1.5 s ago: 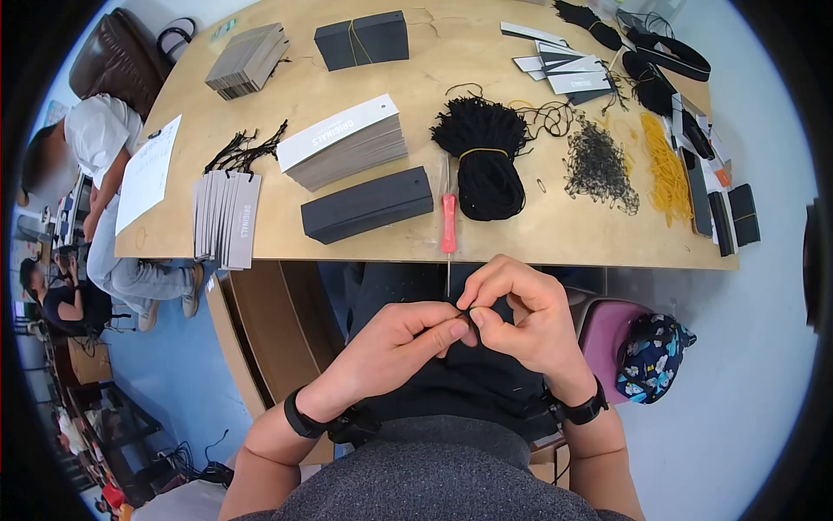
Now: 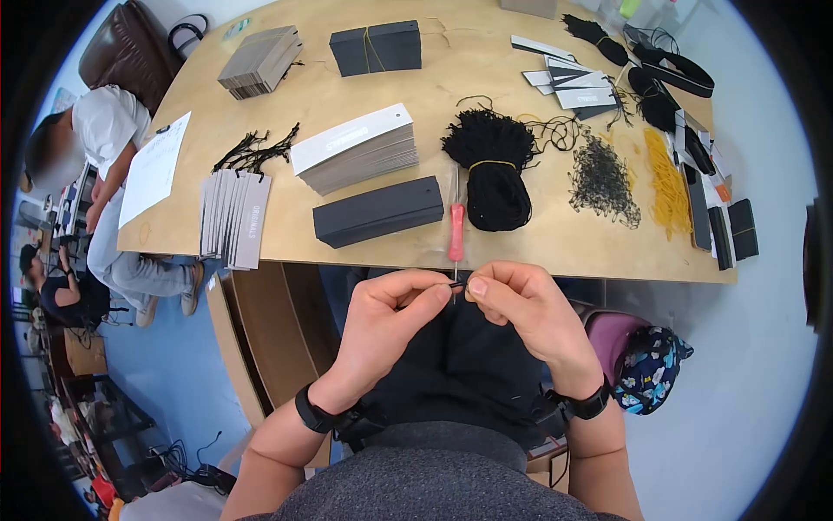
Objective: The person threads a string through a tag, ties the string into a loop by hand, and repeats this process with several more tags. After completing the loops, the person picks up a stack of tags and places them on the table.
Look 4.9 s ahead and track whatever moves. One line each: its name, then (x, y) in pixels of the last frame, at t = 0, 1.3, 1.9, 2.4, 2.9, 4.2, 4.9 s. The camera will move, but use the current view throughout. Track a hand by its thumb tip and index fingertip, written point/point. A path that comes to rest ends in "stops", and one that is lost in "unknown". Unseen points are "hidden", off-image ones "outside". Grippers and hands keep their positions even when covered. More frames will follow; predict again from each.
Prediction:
black string: (456, 285) (459, 299) (456, 316) (449, 312) (447, 311) (469, 301) (450, 313)
small safety pin: (466, 287) (459, 302) hidden hidden hidden hidden hidden
left hand: (443, 292)/(450, 282) (445, 308)/(452, 288) (445, 311)/(455, 309) (446, 317)/(450, 310) (437, 321)/(439, 316) (438, 303)/(454, 293) (444, 317)/(462, 290)
right hand: (473, 280)/(462, 299) (465, 311)/(476, 304) (477, 313)/(464, 295) (474, 320)/(464, 302) (464, 322)/(461, 307) (487, 305)/(495, 296) (481, 332)/(479, 261)

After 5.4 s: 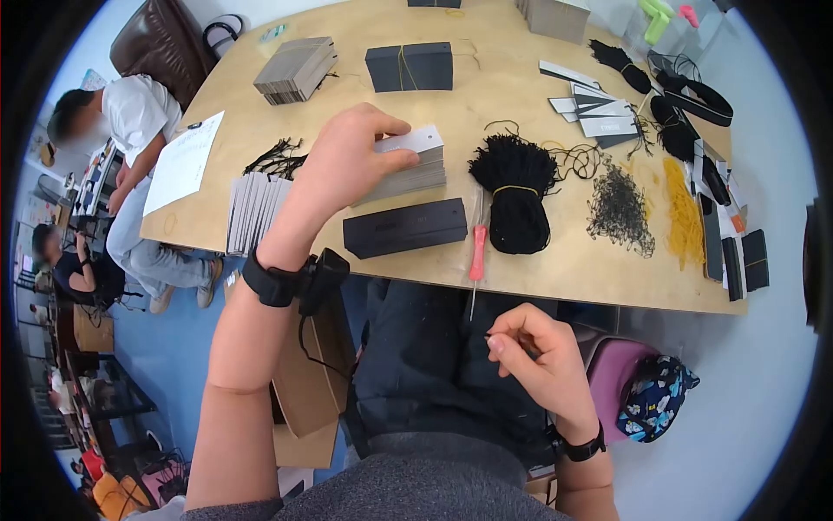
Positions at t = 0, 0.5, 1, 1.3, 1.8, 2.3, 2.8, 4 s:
light grey paper tag: (406, 142) (418, 212) (446, 308) (452, 321) (447, 334) (454, 324) (455, 306) (436, 349)
black string: (489, 336) (485, 345) (518, 345) (504, 349) (478, 335) (478, 330) (472, 319) (462, 353)
left hand: (405, 153)/(400, 128) (421, 225)/(424, 195) (438, 324)/(450, 289) (448, 336)/(457, 303) (456, 348)/(459, 334) (459, 341)/(467, 326) (464, 322)/(471, 309) (440, 358)/(458, 347)
right hand: (492, 338)/(493, 338) (488, 349)/(491, 346) (520, 349)/(521, 346) (507, 349)/(511, 348) (485, 340)/(494, 337) (485, 343)/(493, 342) (481, 330)/(489, 330) (482, 336)/(478, 320)

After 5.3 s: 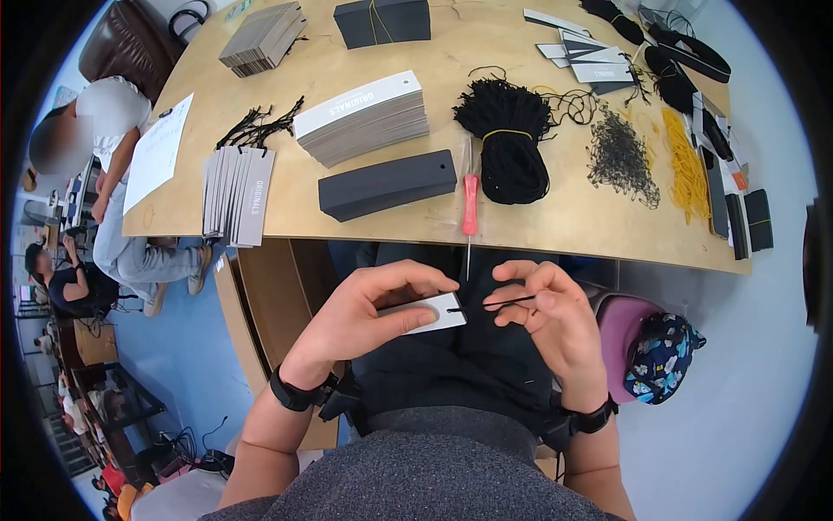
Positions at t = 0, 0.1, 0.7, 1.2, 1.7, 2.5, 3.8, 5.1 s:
light grey paper tag: (429, 313) (432, 315) (262, 209) (257, 181) (259, 181) (259, 199) stops
black string: (501, 303) (464, 319) (290, 191) (280, 159) (260, 140) (260, 140) hidden hidden
black string: hidden hidden hidden hidden hidden (499, 256) (498, 278) (480, 270)
left hand: (434, 315)/(451, 286) (431, 322)/(454, 293) (255, 218)/(255, 152) (241, 176)/(241, 131) (249, 193)/(254, 152) (483, 232)/(511, 240) (485, 287)/(492, 281) (467, 274)/(474, 266)
right hand: (536, 289)/(524, 294) (548, 298)/(536, 308) (527, 310)/(500, 291) (502, 316)/(486, 301) (507, 284)/(503, 272) (484, 335)/(483, 322) (523, 271)/(525, 259) (506, 259)/(486, 283)

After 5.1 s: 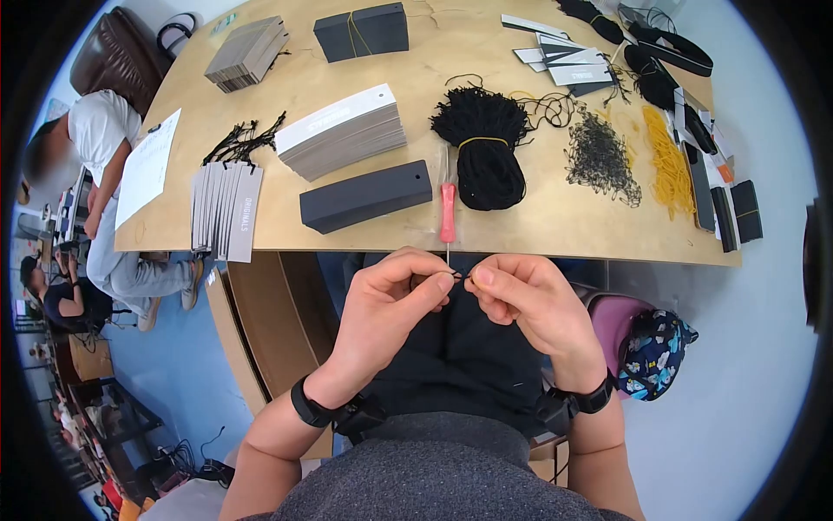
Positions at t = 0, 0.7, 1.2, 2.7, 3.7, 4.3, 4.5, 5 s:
black string: (457, 276) (455, 272) (454, 270) (459, 284) (449, 298) (447, 289) (445, 277) (450, 281)
left hand: (444, 280)/(451, 273) (442, 278)/(449, 272) (442, 279)/(449, 272) (438, 289)/(451, 285) (438, 295)/(446, 293) (434, 294)/(436, 295) (427, 286)/(431, 284) (438, 286)/(445, 277)
right hand: (481, 265)/(464, 288) (475, 273)/(460, 291) (475, 269)/(458, 286) (485, 286)/(490, 276) (470, 301)/(472, 279) (465, 301)/(463, 286) (462, 290)/(464, 274) (465, 287)/(471, 280)

